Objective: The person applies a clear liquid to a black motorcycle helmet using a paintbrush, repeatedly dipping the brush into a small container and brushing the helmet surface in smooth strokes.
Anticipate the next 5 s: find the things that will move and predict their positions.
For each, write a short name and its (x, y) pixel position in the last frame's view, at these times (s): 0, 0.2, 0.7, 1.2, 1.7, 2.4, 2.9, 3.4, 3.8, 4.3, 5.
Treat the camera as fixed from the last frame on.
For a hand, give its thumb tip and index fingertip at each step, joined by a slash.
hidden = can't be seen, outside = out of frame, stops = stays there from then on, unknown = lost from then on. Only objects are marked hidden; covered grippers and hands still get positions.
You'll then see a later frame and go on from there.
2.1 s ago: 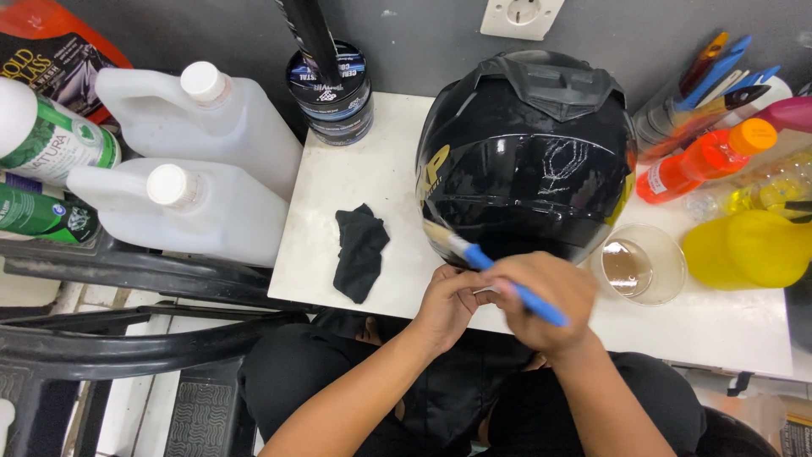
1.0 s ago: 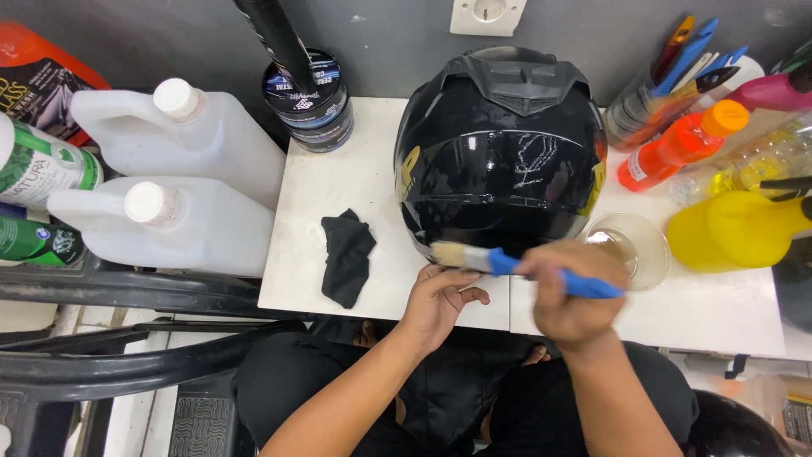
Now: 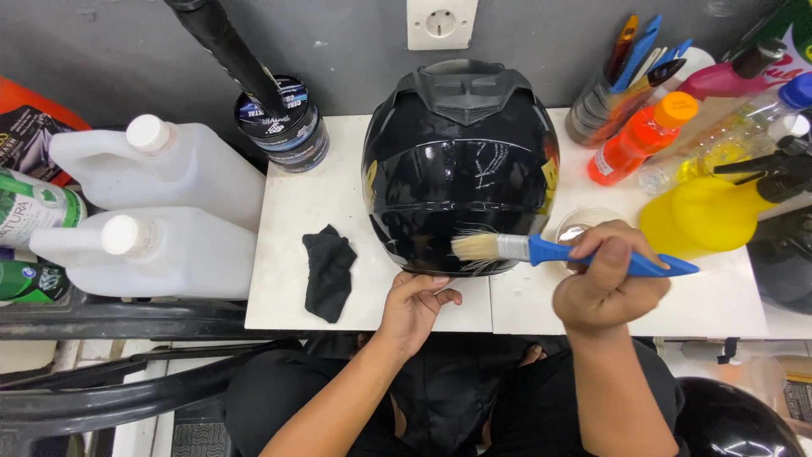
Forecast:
blue-handled paintbrush: (561, 253) (527, 259) (655, 258) (528, 292) (597, 283) (596, 274) (557, 267) (599, 256) (612, 253) (608, 237) (603, 242)
left hand: (441, 284)/(443, 268) (443, 280)/(446, 261) (450, 285)/(439, 295) (452, 284)/(436, 294) (447, 287)/(442, 279) stops
right hand: (624, 236)/(578, 255) (571, 235)/(534, 259) (745, 267)/(682, 275) (509, 345)/(508, 313) (632, 351)/(596, 326) (608, 290)/(587, 291) (545, 240)/(541, 262) (618, 247)/(588, 272) (645, 244)/(609, 277) (643, 212)/(609, 244) (632, 225)/(598, 254)

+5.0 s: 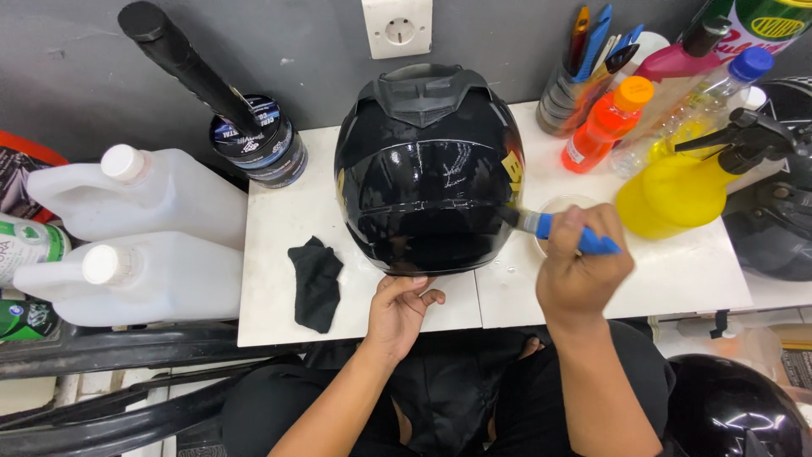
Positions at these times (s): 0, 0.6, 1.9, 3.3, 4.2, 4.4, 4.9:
blue-handled paintbrush: (554, 227) (549, 246) (547, 265) (517, 253) (478, 256) (509, 244) (485, 267)
right hand: (578, 208)/(553, 239) (574, 231)/(550, 270) (589, 250)/(552, 274) (567, 233)/(522, 257) (502, 257)/(482, 269) (548, 244)/(514, 258) (505, 248)/(489, 275)

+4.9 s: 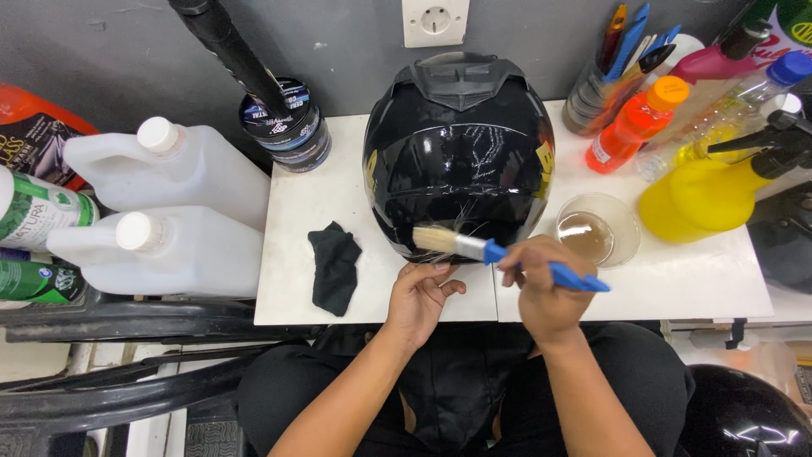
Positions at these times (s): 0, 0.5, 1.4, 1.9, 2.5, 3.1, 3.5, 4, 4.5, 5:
blue-handled paintbrush: (506, 258) (470, 279) (518, 270) (571, 255) (533, 265) (577, 254) (579, 252) (588, 254) (577, 253) (599, 252)
left hand: (444, 268)/(442, 262) (449, 271)/(452, 258) (448, 273)/(449, 258) (445, 270)/(436, 281) (445, 274)/(443, 267) stops
right hand: (528, 240)/(508, 267) (473, 284)/(471, 297) (546, 261)/(534, 283) (617, 233)/(574, 262) (568, 241)/(547, 274) (621, 219)/(574, 256) (616, 217)/(571, 256) (627, 221)/(579, 255) (605, 215)/(566, 253) (633, 216)/(590, 259)

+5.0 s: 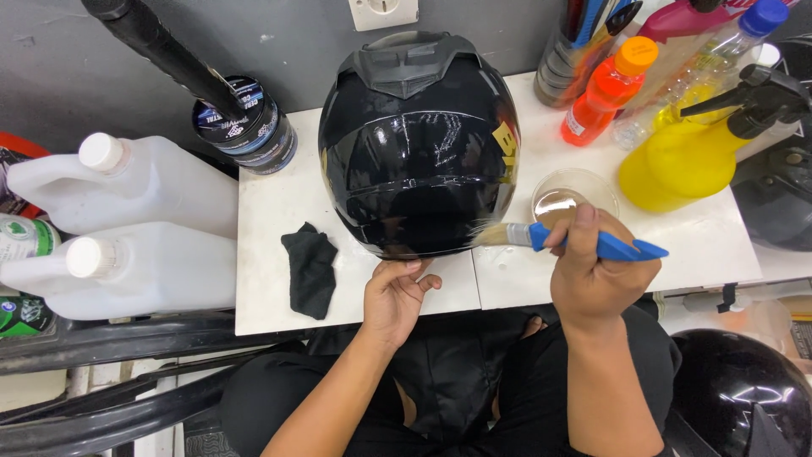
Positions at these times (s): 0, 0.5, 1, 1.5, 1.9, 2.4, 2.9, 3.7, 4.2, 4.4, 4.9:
blue-handled paintbrush: (560, 239) (580, 236) (565, 221) (547, 222) (544, 212) (554, 206) (527, 223) (530, 222) (548, 215) (549, 213) (511, 225)
left hand: (415, 268)/(412, 258) (421, 266)/(406, 280) (417, 267)/(413, 258) (418, 267)/(415, 258) (418, 267)/(416, 254) (416, 267)/(414, 255) (417, 267)/(414, 256) (418, 269)/(415, 256) (419, 270)/(415, 259) stops
right hand: (589, 199)/(552, 246) (624, 223)/(580, 237) (595, 191)/(558, 230) (565, 191)/(535, 229) (563, 188)/(537, 221) (569, 190)/(543, 221) (536, 203)/(515, 243) (532, 198)/(514, 238) (559, 195)/(532, 224) (563, 213)/(526, 228) (518, 254)/(493, 251)

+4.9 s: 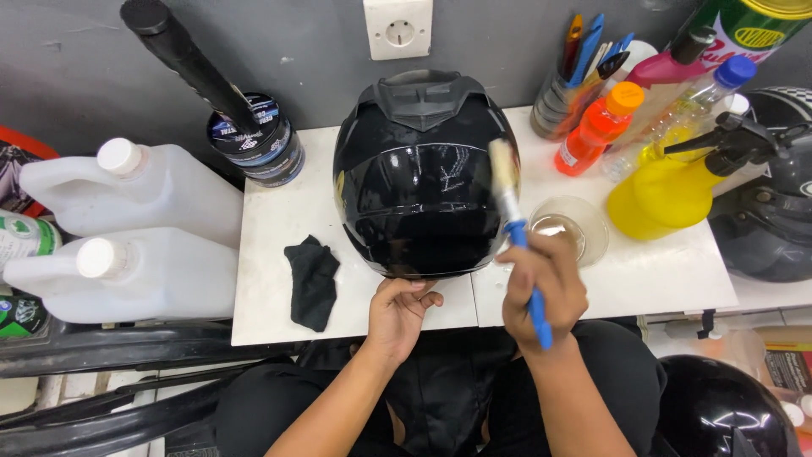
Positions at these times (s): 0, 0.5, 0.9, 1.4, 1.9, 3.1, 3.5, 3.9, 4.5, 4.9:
blue-handled paintbrush: (519, 239) (509, 237) (500, 233) (472, 245) (452, 231) (443, 226) (408, 230) (376, 245) (373, 230) (420, 225)
left hand: (422, 287)/(419, 277) (424, 290)/(419, 281) (424, 293)/(420, 284) (427, 297)/(423, 287) (429, 297)/(428, 286) (428, 300)/(415, 313) (428, 296)/(427, 296) (427, 296)/(422, 299) (430, 297)/(426, 296) (431, 299)/(421, 307)
right hand: (527, 265)/(501, 263) (544, 255)/(500, 270) (548, 249)/(504, 269) (517, 244)/(484, 279) (486, 221)/(462, 263) (474, 214)/(446, 248) (429, 227)/(409, 252) (381, 248)/(383, 270) (379, 239)/(378, 251) (441, 229)/(427, 251)

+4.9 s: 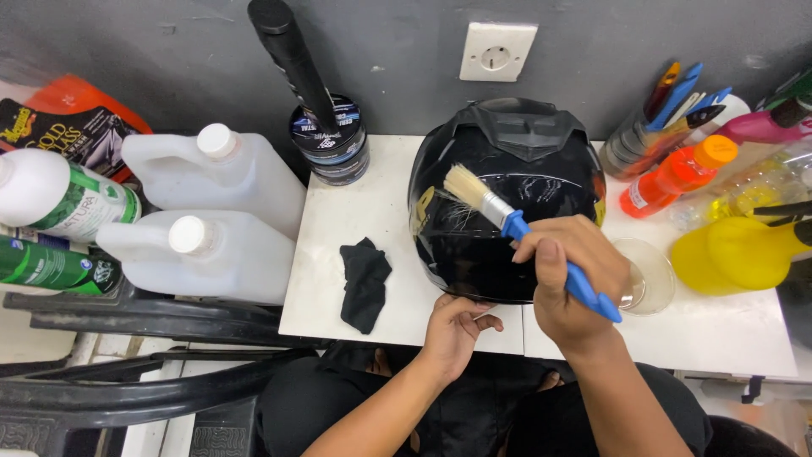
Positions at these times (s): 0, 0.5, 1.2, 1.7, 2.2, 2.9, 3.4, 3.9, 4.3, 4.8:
blue-handled paintbrush: (523, 232) (565, 245) (607, 232) (601, 250) (630, 252) (625, 245) (640, 247) (659, 247) (656, 249) (682, 239)
left hand: (487, 307)/(477, 313) (484, 305)/(474, 309) (473, 305)/(474, 298) (471, 309)/(474, 300) (468, 310)/(468, 305) (476, 310)/(460, 312) (472, 308)/(458, 310) (470, 308)/(448, 312) (469, 307)/(454, 306) (467, 306)/(456, 302)
right hand: (552, 239)/(519, 259) (605, 259)/(561, 277) (654, 247)/(599, 273) (652, 244)/(595, 281) (693, 233)/(635, 277) (681, 228)/(633, 268) (703, 232)/(643, 267) (721, 234)/(672, 269) (718, 228)/(665, 268) (747, 231)/(692, 256)

